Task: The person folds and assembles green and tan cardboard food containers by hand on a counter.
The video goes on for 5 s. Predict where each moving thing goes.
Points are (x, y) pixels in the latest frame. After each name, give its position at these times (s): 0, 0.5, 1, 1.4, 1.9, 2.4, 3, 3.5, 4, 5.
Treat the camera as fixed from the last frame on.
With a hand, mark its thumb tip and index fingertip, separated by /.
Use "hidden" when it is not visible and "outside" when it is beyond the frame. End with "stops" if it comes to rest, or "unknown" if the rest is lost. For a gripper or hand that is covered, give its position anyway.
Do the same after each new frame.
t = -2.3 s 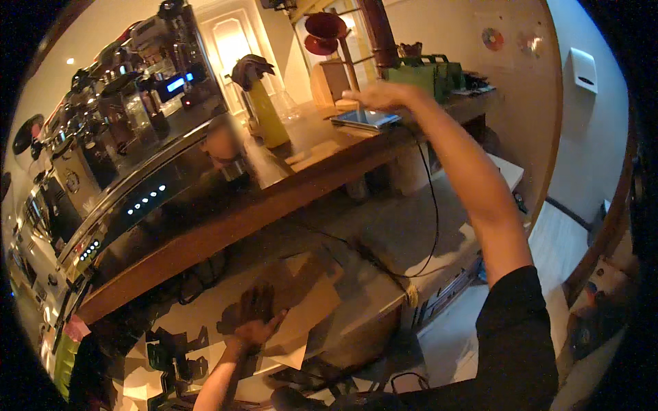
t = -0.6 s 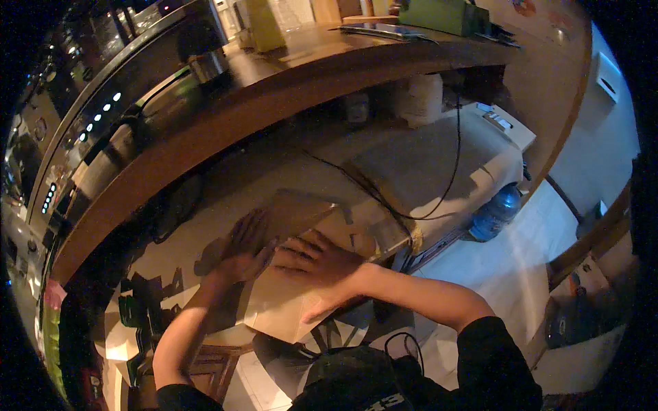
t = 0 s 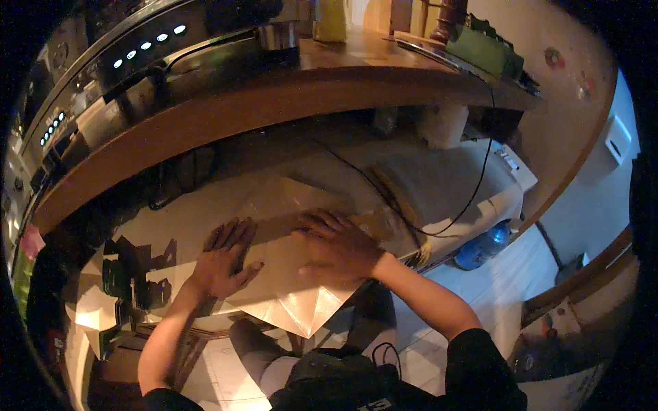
green and tan cardboard container blank: (293, 252) (300, 260) (299, 248) (288, 251) (287, 251) (274, 249) (270, 246) (270, 235) (275, 235) (277, 237)
left hand: (260, 269)/(249, 226) (300, 239)/(291, 212) (303, 215)/(295, 189) (269, 287)/(257, 250) (257, 302)/(252, 282) (261, 307)/(257, 290) (259, 301)/(254, 289) (303, 291)/(272, 258) (279, 294)/(257, 265) (321, 293)/(297, 262)
right hand: (306, 271)/(300, 231) (325, 260)/(316, 223) (322, 298)/(304, 251) (323, 298)/(306, 251) (365, 285)/(349, 272) (337, 296)/(321, 278) (337, 289)/(324, 270) (311, 271)/(314, 233) (313, 295)/(309, 257) (331, 299)/(335, 261)

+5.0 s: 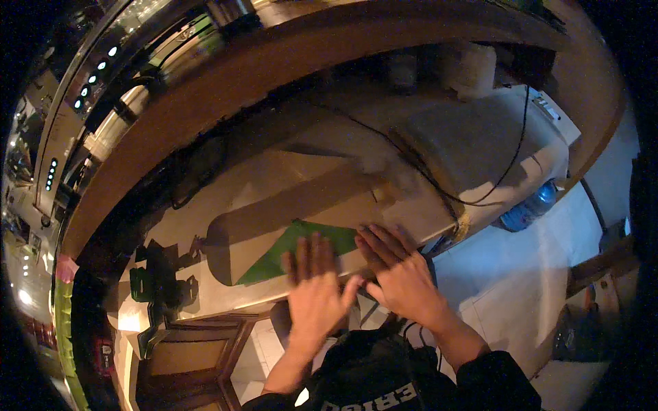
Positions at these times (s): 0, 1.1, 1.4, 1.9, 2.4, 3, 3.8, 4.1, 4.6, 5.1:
green and tan cardboard container blank: (298, 218) (298, 214) (296, 216) (295, 218) (295, 223) (283, 252) (281, 238) (291, 234) (283, 228) (292, 233)
left hand: (351, 275)/(323, 242) (358, 274)/(332, 239) (327, 288)/(303, 256) (296, 295)/(268, 270) (305, 303)/(277, 279) (300, 365)/(264, 330) (242, 310)/(226, 293) (277, 312)/(268, 303) (288, 282)/(270, 273) (280, 273)/(278, 249)
right hand: (361, 281)/(364, 239) (364, 281)/(365, 239) (368, 278)/(367, 235) (301, 300)/(289, 262) (343, 290)/(340, 242) (390, 293)/(415, 227) (374, 306)/(354, 291) (346, 300)/(333, 276) (321, 280)/(321, 256) (322, 305)/(315, 271)

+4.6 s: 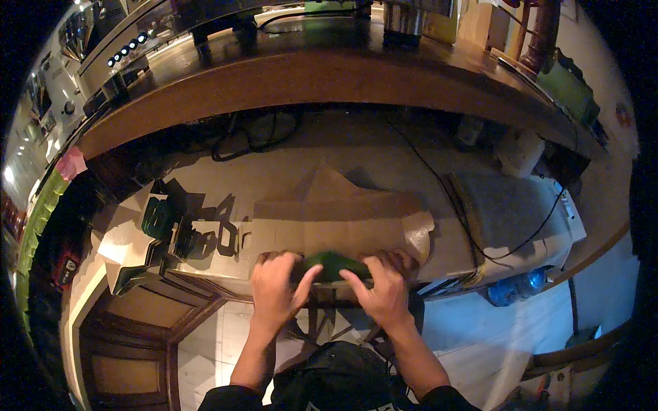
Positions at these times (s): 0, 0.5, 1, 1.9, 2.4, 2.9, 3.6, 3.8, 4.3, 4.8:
left hand: (315, 274)/(302, 259) (308, 263)/(315, 240) (375, 286)/(368, 253) (336, 293)/(332, 267) (336, 294)/(332, 266) (342, 301)/(338, 260) (305, 304)/(301, 265) (320, 305)/(315, 265) outside/(335, 341) outside
right hand: (346, 282)/(355, 260) (336, 306)/(342, 272) (375, 294)/(380, 267) (340, 278)/(340, 248) (343, 266)/(336, 235) (355, 266)/(342, 228) (359, 298)/(357, 275) (371, 294)/(370, 272) (379, 289)/(378, 267) (376, 289)/(373, 267)

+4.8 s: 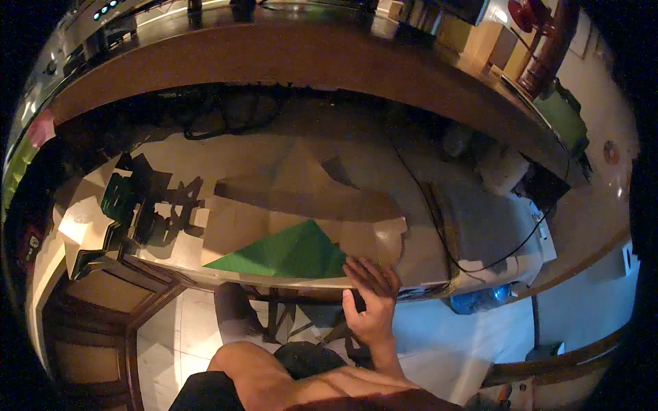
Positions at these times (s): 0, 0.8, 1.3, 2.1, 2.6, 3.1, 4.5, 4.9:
green and tan cardboard container blank: (306, 214) (309, 218) (292, 223) (289, 223) (314, 226) (307, 233) (315, 231) (316, 222)
right hand: (344, 291)/(343, 268) (354, 287)/(353, 267) (318, 295)/(335, 273) (277, 298)/(283, 261) (381, 297)/(383, 285) (363, 300)/(358, 283) (376, 290)/(364, 260) (358, 243)/(381, 206)

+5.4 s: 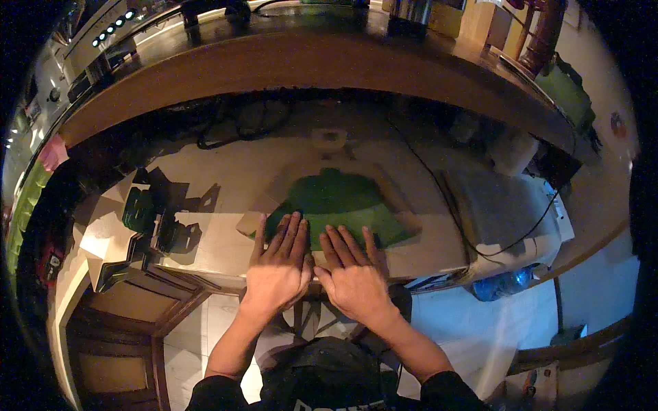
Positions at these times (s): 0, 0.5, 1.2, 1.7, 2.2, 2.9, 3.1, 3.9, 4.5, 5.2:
green and tan cardboard container blank: (331, 216) (326, 214) (324, 222) (408, 236) (339, 241) (328, 240) (330, 227) (328, 225) (322, 226) (332, 251)
left hand: (308, 257)/(303, 223) (356, 281)/(348, 246) (271, 279)/(265, 250) (294, 283)/(306, 252) (240, 288)/(220, 255) (276, 298)/(282, 266) (288, 262)/(265, 214) (323, 283)/(308, 246) (322, 300)/(310, 263) (282, 298)/(289, 281)
right hand: (321, 274)/(330, 241) (348, 288)/(361, 246) (366, 314)/(388, 282) (363, 337)/(388, 298) (376, 315)/(354, 290) (382, 287)/(384, 257) (376, 256)/(393, 215) (350, 294)/(354, 260) (349, 294)/(357, 260) (387, 311)/(406, 284)

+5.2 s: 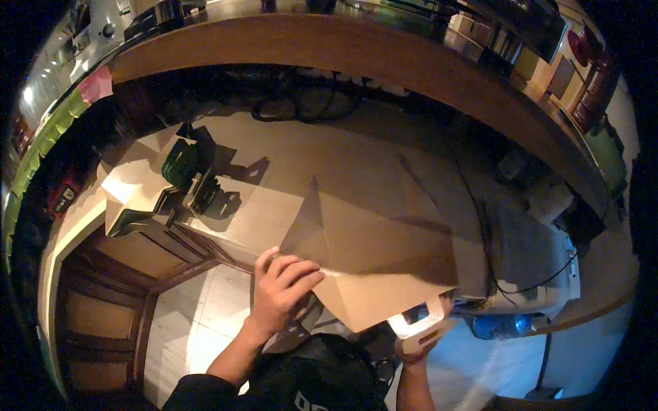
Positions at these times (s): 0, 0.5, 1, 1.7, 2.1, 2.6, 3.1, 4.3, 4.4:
green and tan cardboard container blank: (370, 252) (388, 255) (383, 258) (375, 266) (379, 268) (390, 277) (390, 280) (393, 289) (390, 287)
left hand: (307, 287)/(320, 272) (293, 259)/(330, 246) (324, 243)/(328, 192) (340, 189)/(353, 166) (365, 272)/(372, 226) (400, 272)/(404, 232) (402, 268)/(403, 233) (401, 269)/(400, 250) (401, 269)/(401, 250)
right hand: (405, 323)/(429, 300) (479, 303)/(501, 283) (446, 312)/(460, 291) (470, 318)/(486, 288) (499, 282)/(482, 257) (428, 221)/(431, 195) (415, 227)/(418, 201) (419, 238)/(415, 214) (419, 238)/(416, 214)

